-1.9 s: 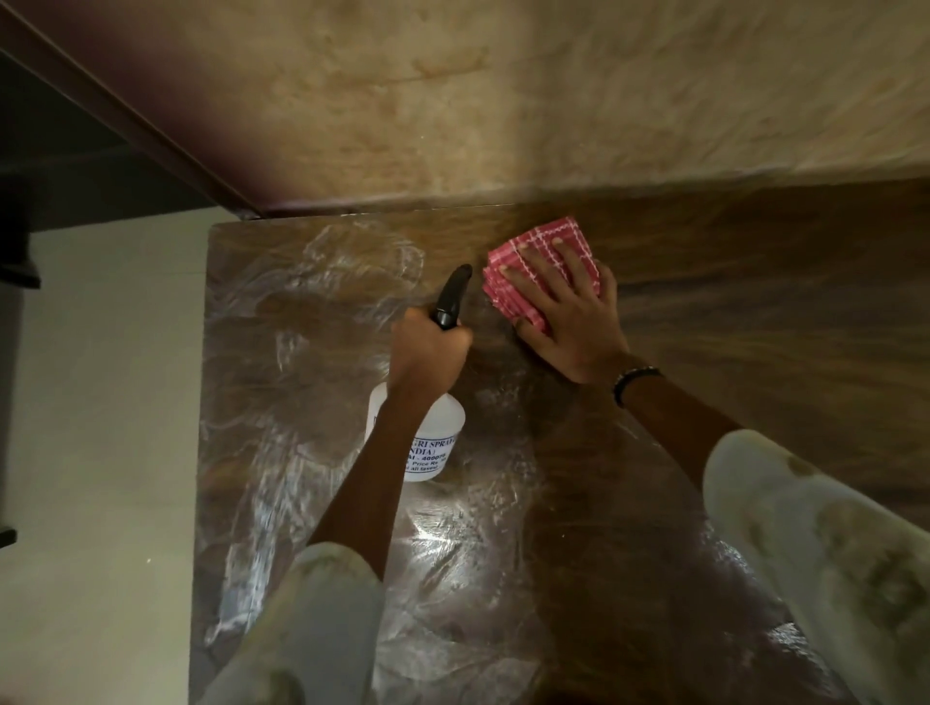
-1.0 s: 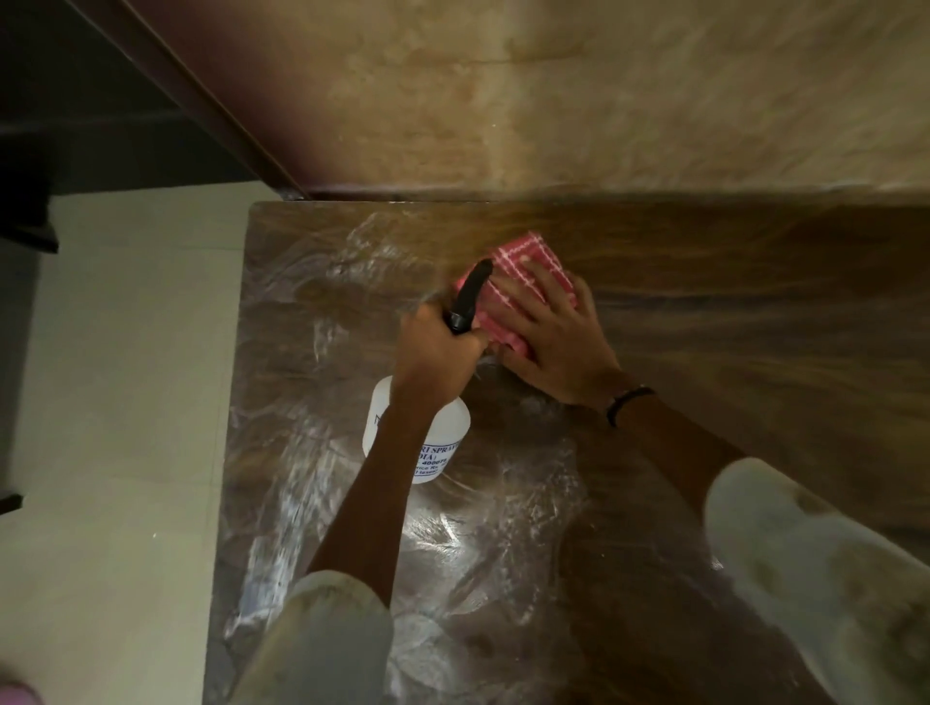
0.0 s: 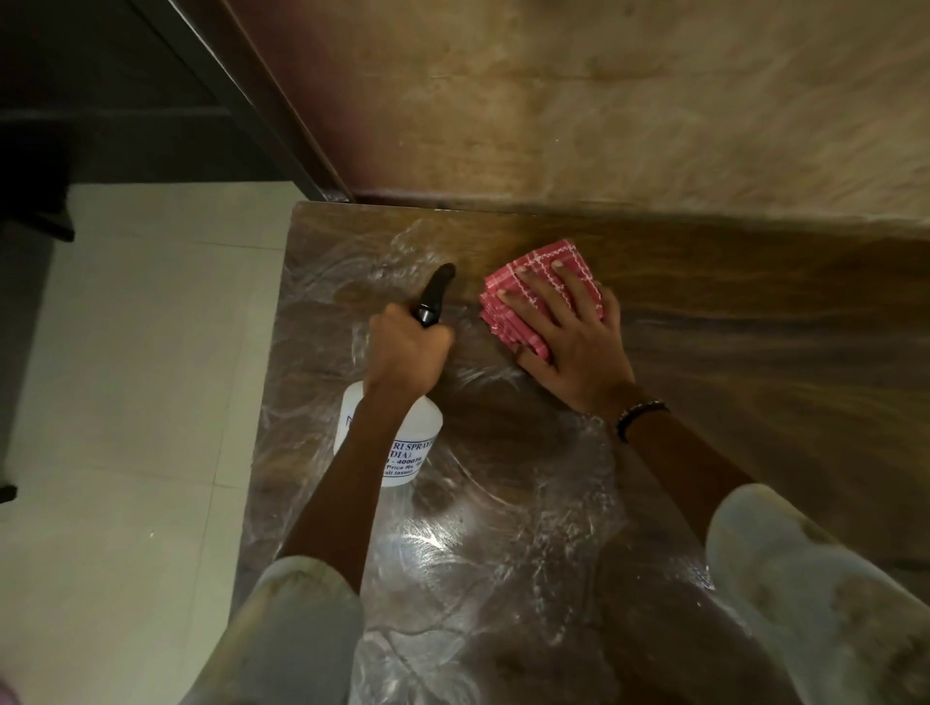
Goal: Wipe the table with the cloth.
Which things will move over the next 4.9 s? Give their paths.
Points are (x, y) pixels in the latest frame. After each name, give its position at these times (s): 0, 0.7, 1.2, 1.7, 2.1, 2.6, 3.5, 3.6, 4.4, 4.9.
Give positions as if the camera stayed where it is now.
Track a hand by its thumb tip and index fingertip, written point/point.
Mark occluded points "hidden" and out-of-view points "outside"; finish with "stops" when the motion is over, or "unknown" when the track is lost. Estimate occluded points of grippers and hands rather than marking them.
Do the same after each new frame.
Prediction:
red checked cloth: (539, 294) (487, 238) (474, 258) (422, 280) (422, 280) (348, 236) (324, 291) (370, 273) (656, 412) (630, 396)
white spray bottle with black nozzle: (397, 417) (345, 427) (339, 427) (316, 428) (278, 427) (266, 435) (270, 456) (272, 471) (484, 592) (485, 599)
left hand: (441, 330)/(438, 329) (383, 335)/(381, 338) (375, 335)/(377, 338) (338, 327)/(342, 326) (302, 333)/(305, 329) (287, 349)/(291, 349) (291, 368)/(297, 366) (302, 378)/(307, 382) (545, 498)/(545, 504) (532, 502)/(542, 512)
right hand: (515, 345)/(511, 290) (454, 280)/(462, 231) (448, 299)/(452, 249) (403, 331)/(398, 279) (403, 330)/(397, 277) (320, 284)/(324, 231) (321, 348)/(316, 306) (360, 325)/(350, 274) (616, 450)/(630, 389) (589, 434)/(596, 375)

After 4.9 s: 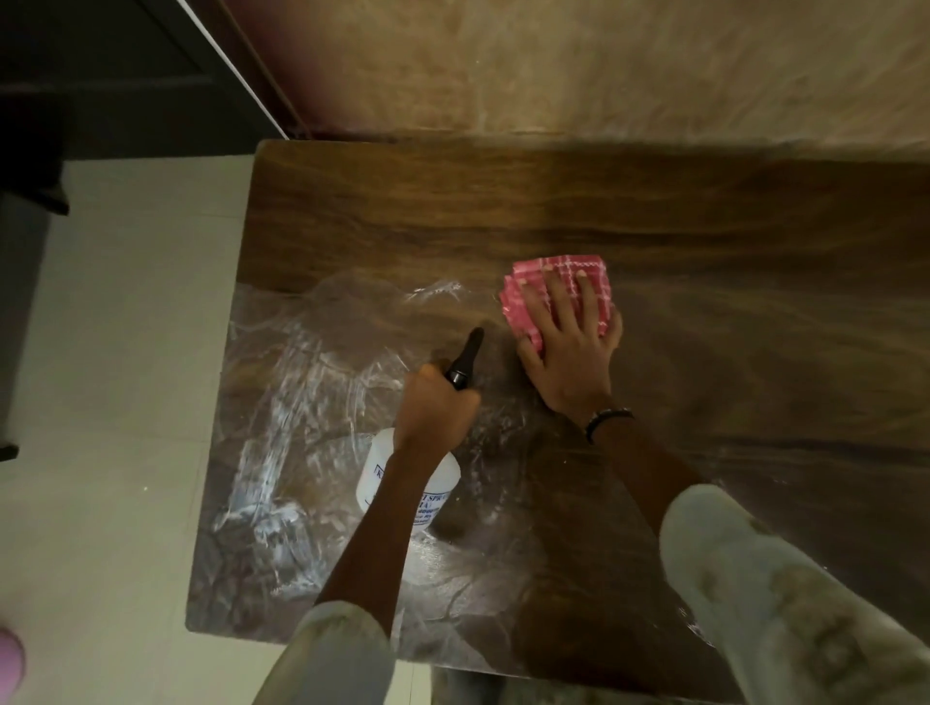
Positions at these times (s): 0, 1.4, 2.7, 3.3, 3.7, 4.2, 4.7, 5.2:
red checked cloth: (557, 299) (439, 285) (359, 330) (328, 310) (383, 311) (325, 269) (307, 314) (284, 347)
white spray bottle with black nozzle: (420, 468) (374, 467) (262, 473) (260, 472) (237, 490) (208, 498) stops
left hand: (466, 389)/(471, 393) (412, 379)/(411, 386) (302, 378)/(298, 383) (296, 380)/(292, 386) (260, 398)/(267, 397) (237, 407)/(237, 410) stops
right hand: (519, 334)/(528, 285) (422, 337)/(417, 296) (350, 386)/(334, 347) (323, 364)/(316, 332) (371, 361)/(362, 314) (309, 315)/(308, 272) (304, 361)/(283, 321) (282, 397)/(263, 366)

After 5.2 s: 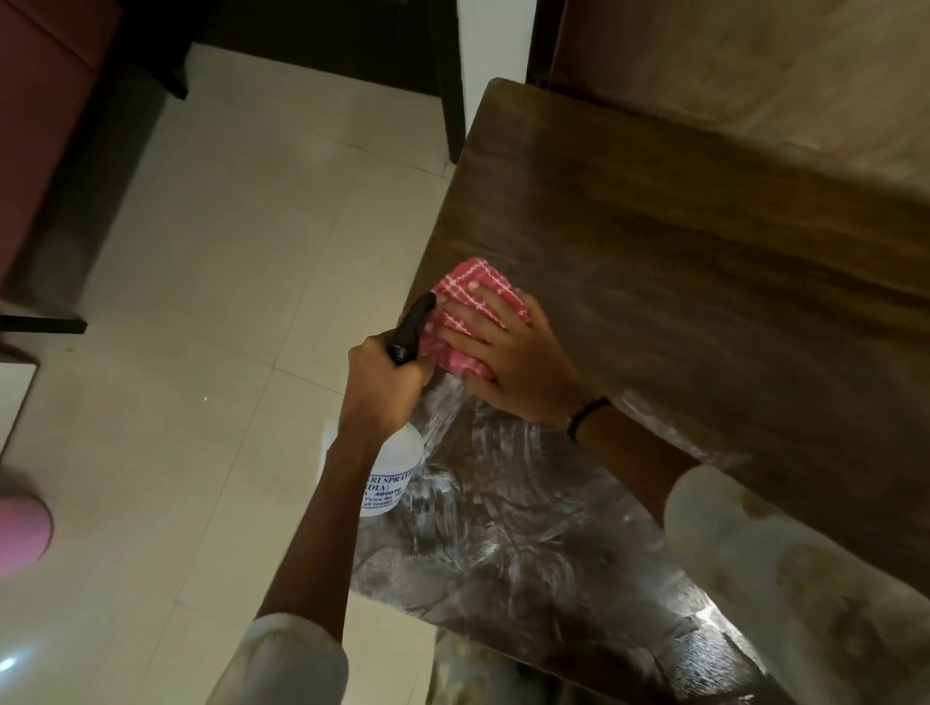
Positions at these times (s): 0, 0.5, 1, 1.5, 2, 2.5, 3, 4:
red checked cloth: (474, 313) (544, 318) (771, 422) (766, 469) (672, 471) (643, 439) (692, 463) (570, 384)
white spray bottle with black nozzle: (384, 454) (399, 461) (542, 552) (575, 618) (571, 632) (565, 632) (482, 621) (426, 587)
left hand: (423, 368)/(424, 372) (496, 397)/(474, 390) (631, 494)/(626, 484) (673, 545)/(639, 520) (614, 535)/(628, 547) (606, 538)/(610, 546) (535, 531)/(542, 526) (476, 493)/(476, 484)
right hand: (462, 365)/(444, 326) (530, 376)/(515, 325) (722, 459)/(739, 401) (713, 503)/(740, 442) (649, 525)/(638, 471) (615, 492)/(609, 435) (652, 499)/(664, 439) (535, 423)/(543, 370)

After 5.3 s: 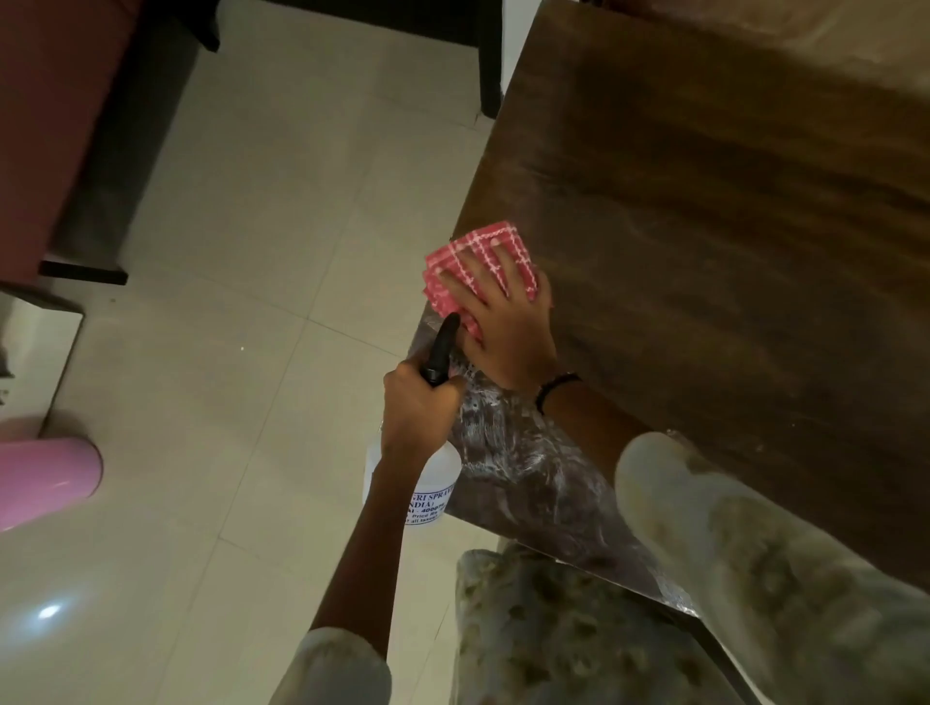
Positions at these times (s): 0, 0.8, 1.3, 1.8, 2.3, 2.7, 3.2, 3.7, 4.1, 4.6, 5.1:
red checked cloth: (480, 273) (508, 329) (752, 427) (760, 452) (740, 486) (702, 506) (727, 577) (650, 559) (609, 538) (666, 508) (564, 479)
white spray bottle with black nozzle: (420, 468) (426, 471) (543, 557) (590, 642) (596, 663) (586, 681) outside outside outside (497, 650) (442, 639)
left hand: (455, 378)/(456, 379) (481, 394)/(477, 396) (612, 487)/(610, 481) (646, 555)/(649, 556) (643, 571)/(660, 579) (634, 581)/(637, 580) (618, 635)/(621, 642) (572, 611)/(575, 617) (551, 601)/(557, 616) (548, 559)/(550, 546) (485, 541)/(491, 551)
right hand: (459, 325)/(452, 280) (500, 381)/(487, 340) (709, 466)/(721, 406) (718, 488)/(731, 432) (715, 533)/(707, 478) (681, 555)/(670, 503) (701, 630)/(687, 574) (641, 617)/(619, 569) (598, 597)/(577, 548) (646, 556)/(636, 498) (549, 533)/(537, 483)

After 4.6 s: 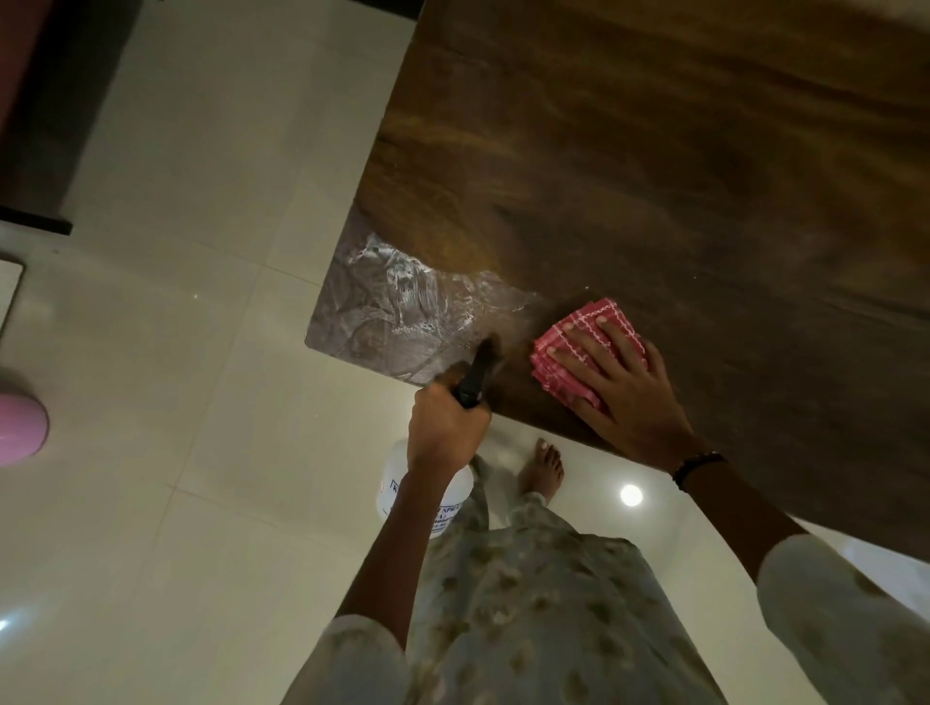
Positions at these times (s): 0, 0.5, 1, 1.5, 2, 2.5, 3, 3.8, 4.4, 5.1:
red checked cloth: (586, 352) (498, 337) (477, 331) (500, 331) (394, 241) (362, 318) (358, 276) (469, 325) (446, 346) (433, 333)
white spray bottle with black nozzle: (430, 478) (369, 464) (336, 447) (317, 406) (266, 390) (249, 428) (252, 412) (262, 409) (274, 432) (281, 343)
left hand: (477, 395)/(479, 387) (420, 388)/(423, 389) (394, 378)/(394, 376) (386, 340)/(387, 341) (329, 326)/(325, 337) (299, 361)/(297, 373) (301, 346)/(302, 354) (319, 326)/(322, 340) (327, 339)/(328, 344) (319, 278)/(309, 245)
right hand: (568, 396)/(561, 349) (481, 384)/(470, 342) (458, 374)/(446, 331) (477, 372)/(464, 326) (364, 277)/(360, 238) (352, 353)/(323, 323) (331, 317)/(318, 277) (423, 356)/(435, 308) (424, 394)/(414, 351) (416, 344)/(430, 308)

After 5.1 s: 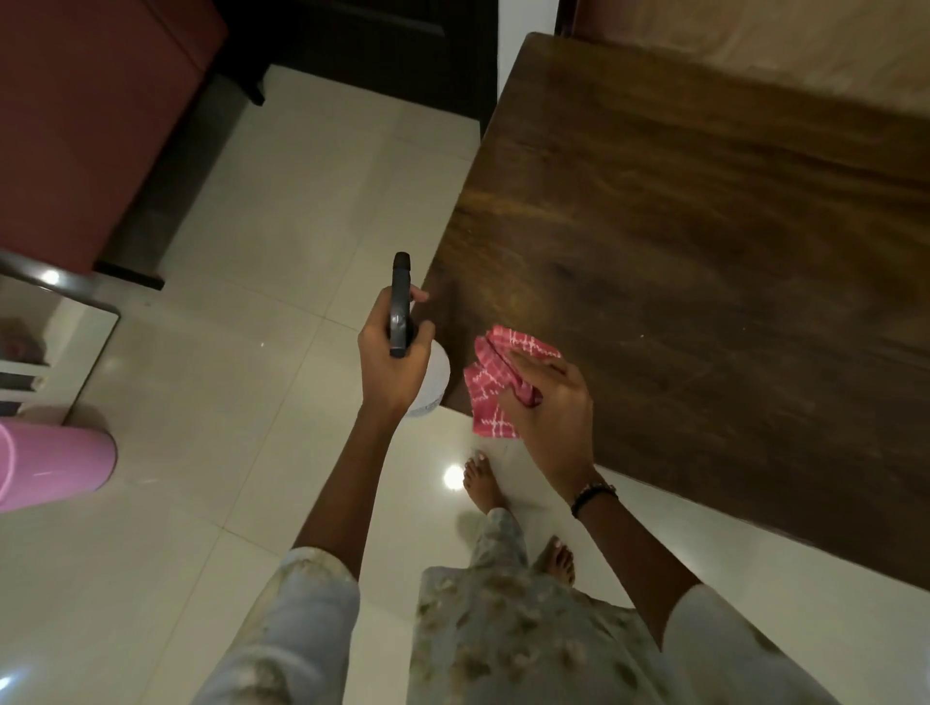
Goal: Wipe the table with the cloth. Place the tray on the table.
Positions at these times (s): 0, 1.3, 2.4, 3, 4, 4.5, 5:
red checked cloth: (506, 378) (503, 359) (510, 352) (510, 352) hidden hidden hidden
white spray bottle with black nozzle: (417, 372) (430, 368) (802, 417) hidden hidden hidden hidden
left hand: (426, 324)/(421, 296) (477, 403)/(442, 376) outside outside outside outside outside
right hand: (502, 384)/(514, 353) (542, 399)/(543, 364) outside outside outside outside outside

